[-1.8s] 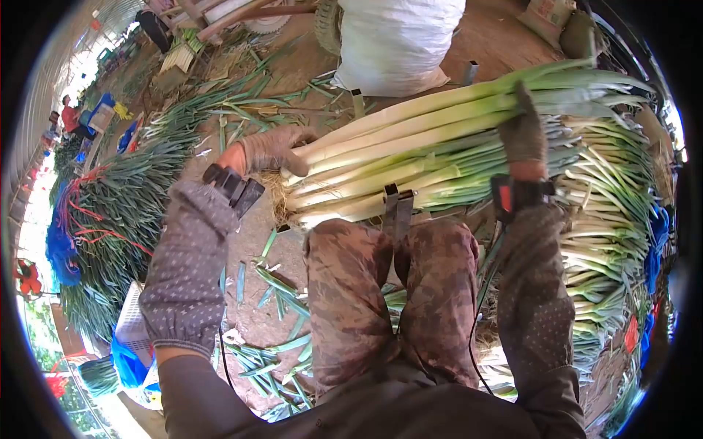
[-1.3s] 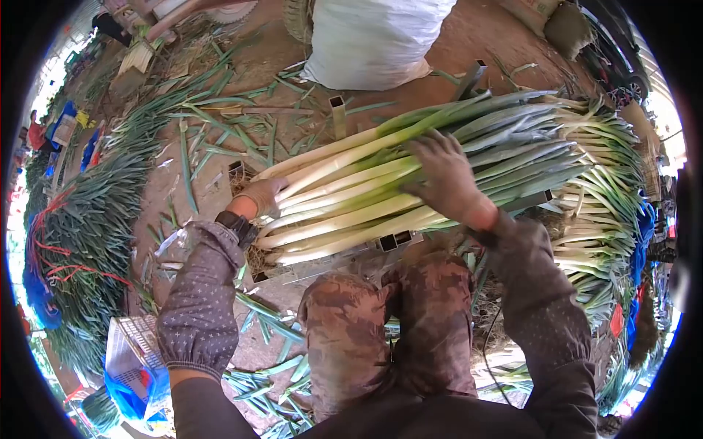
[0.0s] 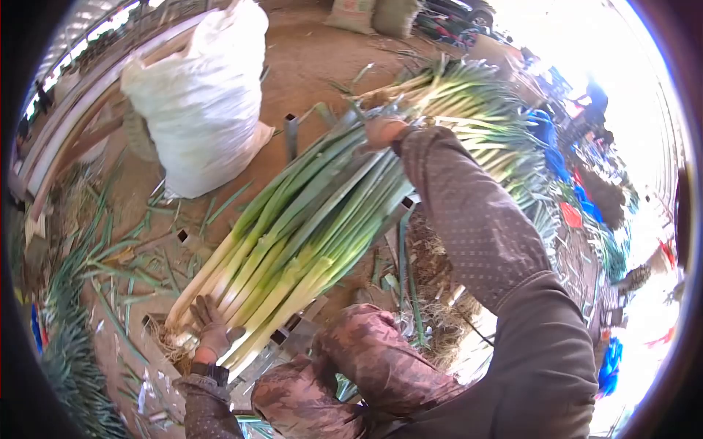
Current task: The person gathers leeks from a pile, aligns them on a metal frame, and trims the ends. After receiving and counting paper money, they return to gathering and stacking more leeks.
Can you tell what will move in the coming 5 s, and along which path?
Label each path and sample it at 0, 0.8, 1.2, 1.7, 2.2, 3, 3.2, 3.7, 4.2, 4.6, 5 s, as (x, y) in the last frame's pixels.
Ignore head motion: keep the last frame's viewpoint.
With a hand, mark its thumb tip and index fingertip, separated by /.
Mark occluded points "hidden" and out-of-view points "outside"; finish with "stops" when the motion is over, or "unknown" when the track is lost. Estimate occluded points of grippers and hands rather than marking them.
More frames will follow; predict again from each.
bunch of leeks: (272, 202) (262, 212) (252, 221) (253, 223) (250, 221) (250, 223) (250, 223) (250, 223) (250, 223) hidden hidden
left hand: (246, 332)/(205, 297) (245, 330)/(203, 294) (245, 333)/(201, 297) (245, 335)/(201, 299) (243, 335)/(200, 297) (245, 332)/(202, 298) (246, 332)/(203, 298) (246, 333)/(203, 300) (234, 330)/(199, 296) (227, 322)/(194, 288) (226, 325)/(196, 298)
right hand: (359, 156)/(372, 131) (299, 250)/(285, 203) (278, 218)/(259, 190) (362, 164)/(362, 143) (353, 150)/(350, 123) (433, 353)/(407, 335) (351, 305)/(334, 278) (292, 239)/(286, 196) (304, 226)/(306, 188) (478, 310)/(479, 309) (468, 296)/(459, 282)

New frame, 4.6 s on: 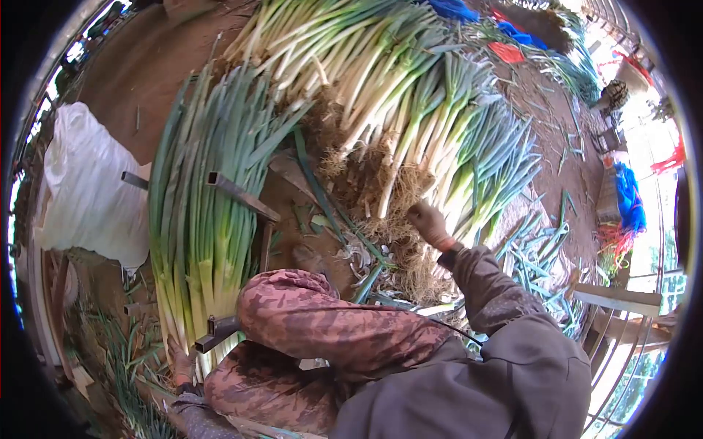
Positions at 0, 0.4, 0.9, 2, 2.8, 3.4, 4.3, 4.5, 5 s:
bunch of leeks: (411, 134) (411, 134) (427, 115) (417, 137) (416, 132) (429, 148) (434, 179) (427, 174) (147, 237)
left hand: (197, 344)/(167, 334) (200, 346)/(170, 340) (164, 311)/(146, 291) (414, 204)/(406, 207) (413, 199)/(401, 199) (407, 221)/(398, 212) (429, 274)/(416, 256) (416, 309)/(399, 281) (163, 391)/(143, 356)
right hand: (406, 214)/(408, 211) (394, 199)/(376, 190) (412, 181)/(405, 168) (428, 140)/(444, 141) (439, 132)/(436, 138) (434, 183)/(429, 189) (443, 184)/(426, 184) (436, 154)/(413, 153) (147, 198)/(143, 191)

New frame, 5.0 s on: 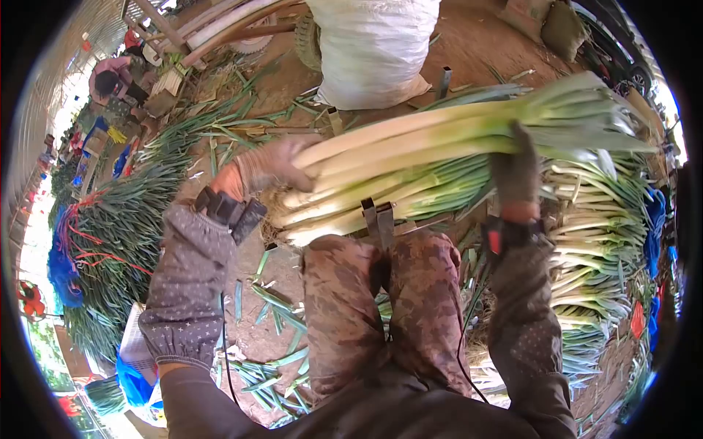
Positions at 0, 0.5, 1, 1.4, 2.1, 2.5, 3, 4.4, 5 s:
bunch of leeks: (461, 130) (387, 148) (382, 155) (378, 159) (376, 162) (392, 145) (379, 143) (381, 149) (381, 142)
left hand: (318, 194)/(333, 156) (294, 199)/(297, 177) (295, 189)/(298, 179) (281, 178)/(279, 176) (289, 170)/(289, 171) (289, 171)/(287, 172) (291, 171)/(290, 163) (279, 172)/(281, 169) (284, 173)/(286, 164)
right hand: (518, 130)/(511, 120) (394, 133)/(394, 121) (385, 156)/(379, 136) (377, 144)/(379, 131) (373, 133)/(363, 126) (413, 121)/(414, 106) (406, 141)/(402, 120) (449, 118)/(439, 93) (425, 141)/(418, 118)

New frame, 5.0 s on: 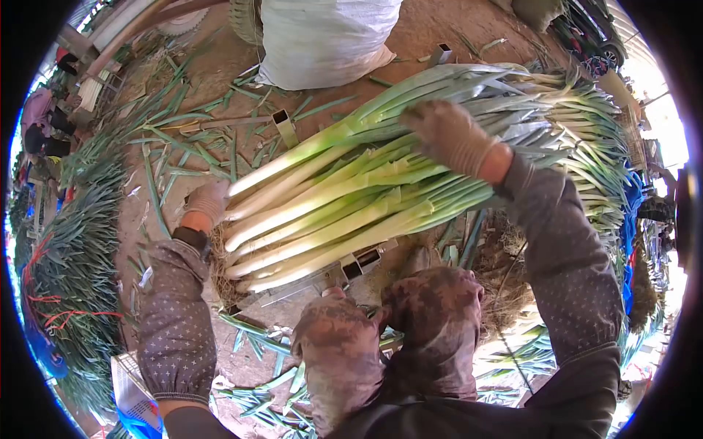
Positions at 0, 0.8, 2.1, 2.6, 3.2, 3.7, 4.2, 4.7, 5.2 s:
bunch of leeks: (346, 137) (336, 141) (329, 140) (330, 141) (353, 121) (353, 121) (353, 121) hidden hidden
bunch of leeks: hidden hidden hidden hidden hidden hidden (587, 270) (586, 256) (589, 257)
left hand: (225, 199)/(226, 186) (226, 206)/(223, 199) (230, 209)/(224, 202) (243, 200)/(233, 192) unknown
right hand: (419, 154)/(408, 118) (373, 152)/(350, 125) (394, 127)/(363, 114) (394, 127)/(364, 115) (451, 109)/(450, 77) (409, 204)/(413, 139) (523, 301)/(519, 302) (552, 243)/(543, 257) (561, 255)/(557, 262)

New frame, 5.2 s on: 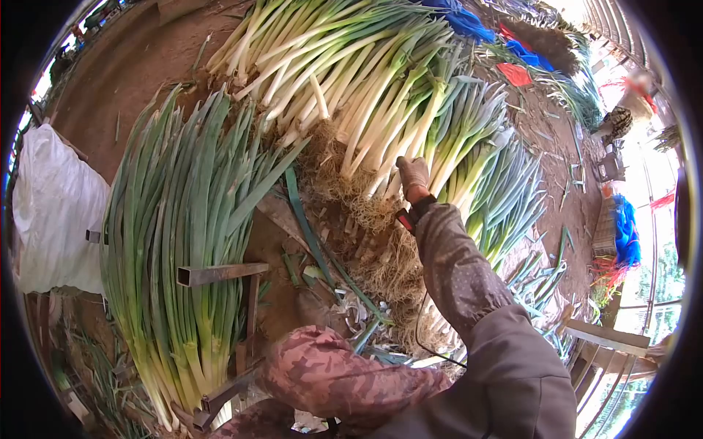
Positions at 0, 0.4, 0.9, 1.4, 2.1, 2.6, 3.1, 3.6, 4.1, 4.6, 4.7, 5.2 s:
bunch of leeks: (417, 134) (410, 116) (471, 164) (524, 302) (497, 302) (495, 301) (487, 308) (459, 315) (482, 390) (419, 370) (420, 368) (424, 390)
left hand: (193, 403)/(174, 395) (193, 395)/(176, 386) (168, 400)/(148, 384) (464, 344)/(447, 321) (428, 337)/(419, 327) (435, 361)/(428, 347) (428, 402)/(411, 383) (410, 412)/(405, 397) (400, 403)/(393, 384) (406, 377)/(395, 363) (404, 374)/(394, 361) (410, 380)/(395, 366)
right hand: (397, 159)/(405, 165) (373, 148)/(406, 147) (444, 222)/(444, 222) (444, 308)/(439, 305) (445, 303)/(437, 300) (438, 287)/(430, 291) (444, 235)/(429, 241) (439, 227)/(435, 233) (566, 297)/(565, 301) (431, 300)/(406, 300) (418, 301)/(399, 297) (415, 322)/(396, 319)

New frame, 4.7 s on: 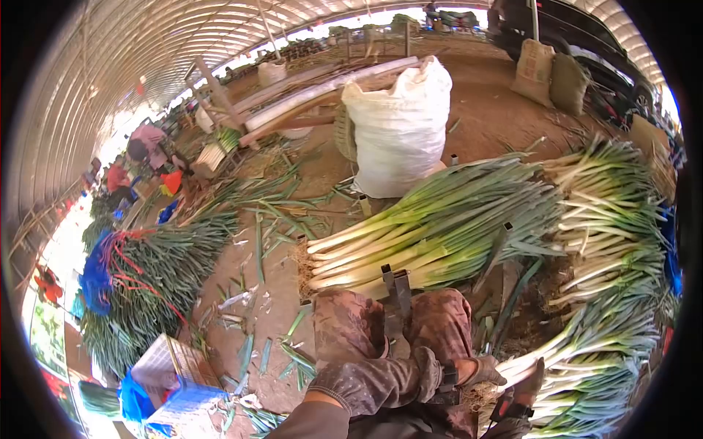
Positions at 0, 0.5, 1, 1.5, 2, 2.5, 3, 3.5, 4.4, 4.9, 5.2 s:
bunch of leeks: (547, 353) (548, 353) (547, 355) (549, 353) (440, 199) (417, 248) (400, 264) (394, 262) (433, 257) stops
left hand: (502, 385)/(500, 379) (504, 387)/(495, 383) (494, 409)/(491, 390) (447, 411)/(459, 396) (348, 255)/(357, 237) (329, 299)/(333, 287) (325, 300)/(331, 289) (334, 289)/(335, 276) (353, 266)/(348, 268) stops
right hand: (544, 361)/(535, 354) (543, 357)/(533, 353) (542, 359)/(537, 355) (570, 348)/(561, 336) (471, 191)/(470, 178) (430, 245)/(432, 247) (408, 255)/(411, 250) (406, 252)/(409, 249) (509, 206)/(520, 190) (448, 246)/(454, 224) (453, 242)/(461, 222)

